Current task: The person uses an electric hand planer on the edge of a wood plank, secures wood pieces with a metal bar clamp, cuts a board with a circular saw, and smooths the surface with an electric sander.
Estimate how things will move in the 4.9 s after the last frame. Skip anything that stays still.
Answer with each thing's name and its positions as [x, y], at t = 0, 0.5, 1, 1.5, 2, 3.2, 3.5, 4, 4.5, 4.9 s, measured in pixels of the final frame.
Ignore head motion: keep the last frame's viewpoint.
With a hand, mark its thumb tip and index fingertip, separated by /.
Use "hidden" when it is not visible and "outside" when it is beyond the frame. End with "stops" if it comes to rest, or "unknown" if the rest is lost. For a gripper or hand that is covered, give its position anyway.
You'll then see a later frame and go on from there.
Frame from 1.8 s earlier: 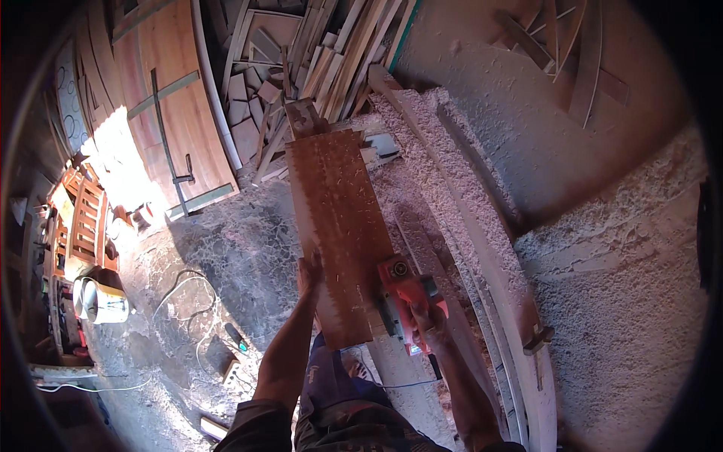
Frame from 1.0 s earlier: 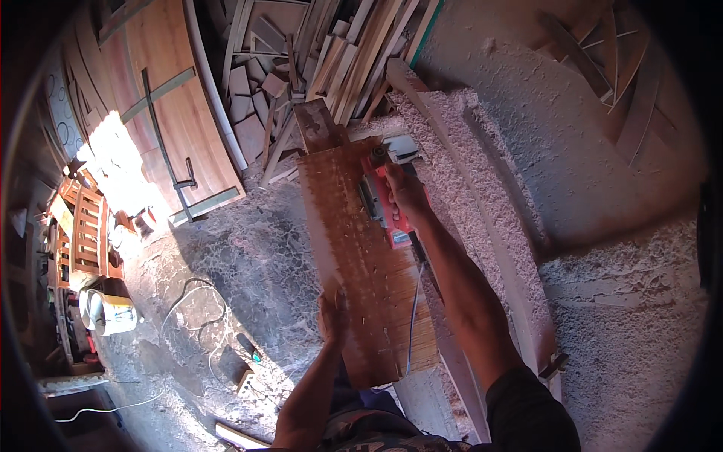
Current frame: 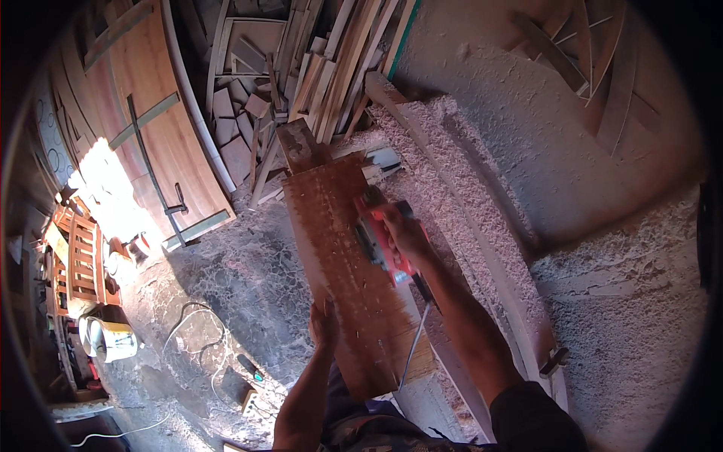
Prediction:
red electric hand planer: [387, 235] [404, 285] [383, 234] [423, 332] [362, 175] [363, 184] [397, 260] [436, 373] [379, 231] [356, 170]
right hand: [389, 215]/[385, 230] [403, 281]/[403, 288] [382, 211]/[379, 224] [430, 345]/[427, 342] [357, 146]/[351, 160] [358, 156]/[353, 171] [396, 243]/[390, 249] [443, 389]/[441, 381] [379, 212]/[377, 228] [350, 138]/[347, 155]

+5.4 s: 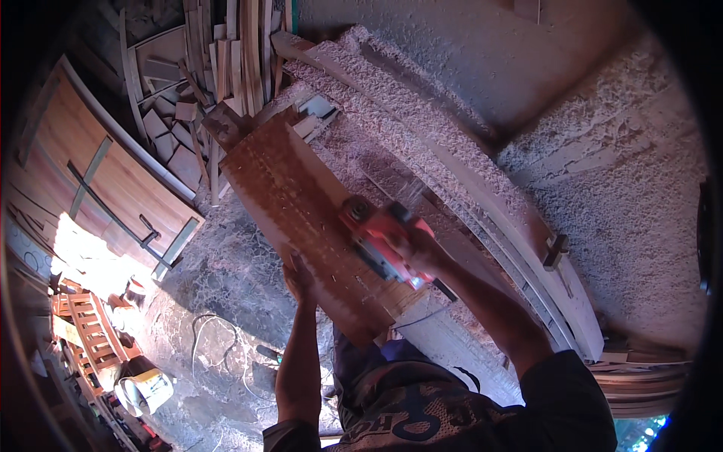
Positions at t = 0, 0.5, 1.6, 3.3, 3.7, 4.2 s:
red electric hand planer: [386, 241] [406, 267] [335, 181] [495, 332] [489, 332] [476, 321]
left hand: [294, 251]/[294, 256] [295, 252]/[294, 258] [300, 259]/[298, 264] [212, 349]/[246, 312] [227, 349]/[255, 316] [335, 339]/[345, 318]
right hand: [385, 243]/[384, 235] [415, 286]/[411, 270] [321, 164]/[325, 170] [498, 344]/[484, 343] [492, 344]/[480, 343] [490, 335]/[480, 333]

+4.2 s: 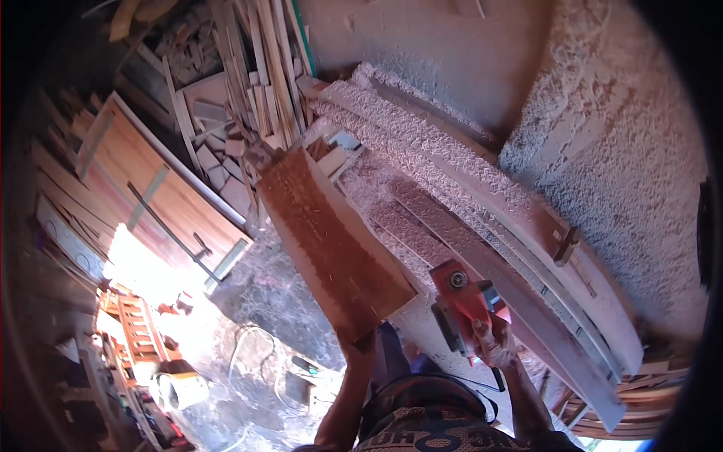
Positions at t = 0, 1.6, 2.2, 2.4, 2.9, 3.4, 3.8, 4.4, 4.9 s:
red electric hand planer: [464, 310] [348, 207] [296, 147] [308, 149] [461, 306] [490, 327] [480, 338] [477, 343] [474, 347]
wide brown wooden plank: [329, 241] [329, 235] [325, 239] [332, 240] [334, 235] [329, 241] [277, 224] [270, 225] [296, 232]
left hand: [339, 327]/[353, 311] [329, 282]/[332, 286] [329, 282]/[335, 285] [334, 295]/[342, 294] [353, 317]/[363, 312] [334, 319]/[350, 307] [239, 280]/[251, 256] [227, 275]/[235, 248] [257, 290]/[280, 269]
right hand: [476, 322]/[474, 326] [335, 195]/[344, 202] [280, 132]/[286, 139] [305, 152]/[311, 148] [477, 307]/[477, 327] [505, 331]/[503, 332] [498, 341]/[492, 343] unknown

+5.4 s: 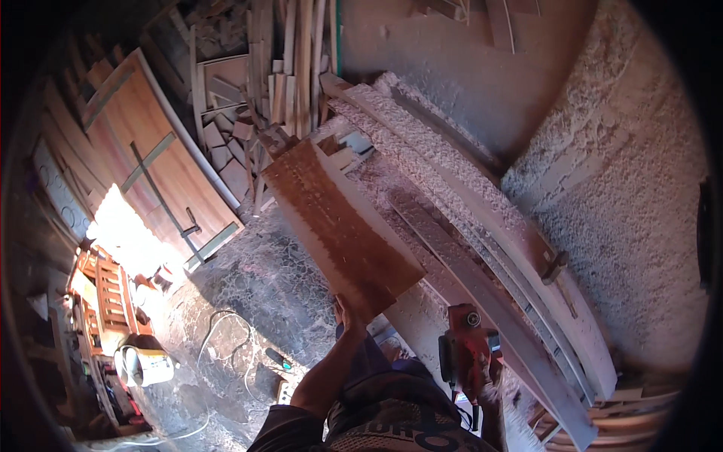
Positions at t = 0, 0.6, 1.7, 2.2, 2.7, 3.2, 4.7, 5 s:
red electric hand planer: [469, 350] [411, 327] [352, 292] [338, 282] [355, 263] [353, 251] [389, 230] [336, 278]
wide brown wooden plank: [338, 228] [347, 226] [369, 256] [348, 230] stops
left hand: [341, 297]/[355, 291] [328, 207]/[328, 197] [347, 190]/[348, 176] [346, 193]/[348, 175] [344, 195]/[347, 176] [347, 196]/[349, 176] [349, 202]/[353, 181] [347, 200]/[351, 182]
right hand: [484, 355]/[472, 370] [421, 345]/[407, 347] [336, 278]/[356, 280] [320, 287]/[328, 292] [344, 262]/[350, 271] [345, 252]/[357, 257] [390, 216]/[395, 231] [327, 279]/[337, 282]

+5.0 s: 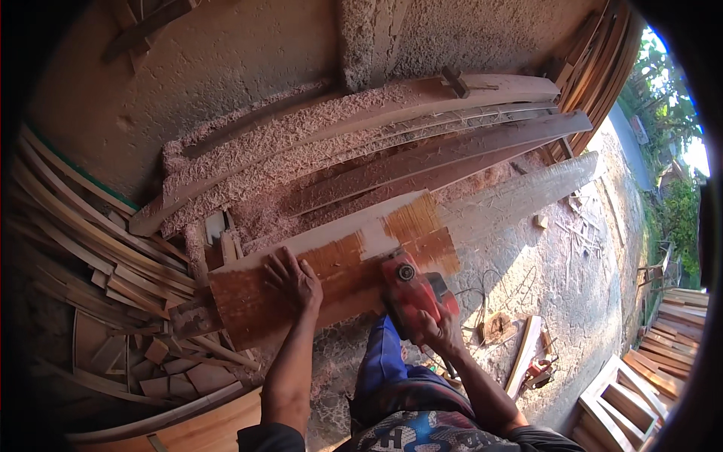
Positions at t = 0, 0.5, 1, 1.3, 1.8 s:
red electric hand planer: [416, 296] [418, 243] [424, 225] [433, 261] [424, 292]
right hand: [420, 306]/[416, 297] [424, 253]/[421, 245] [423, 228]/[417, 224] [436, 268]/[430, 261] [427, 307]/[424, 294]

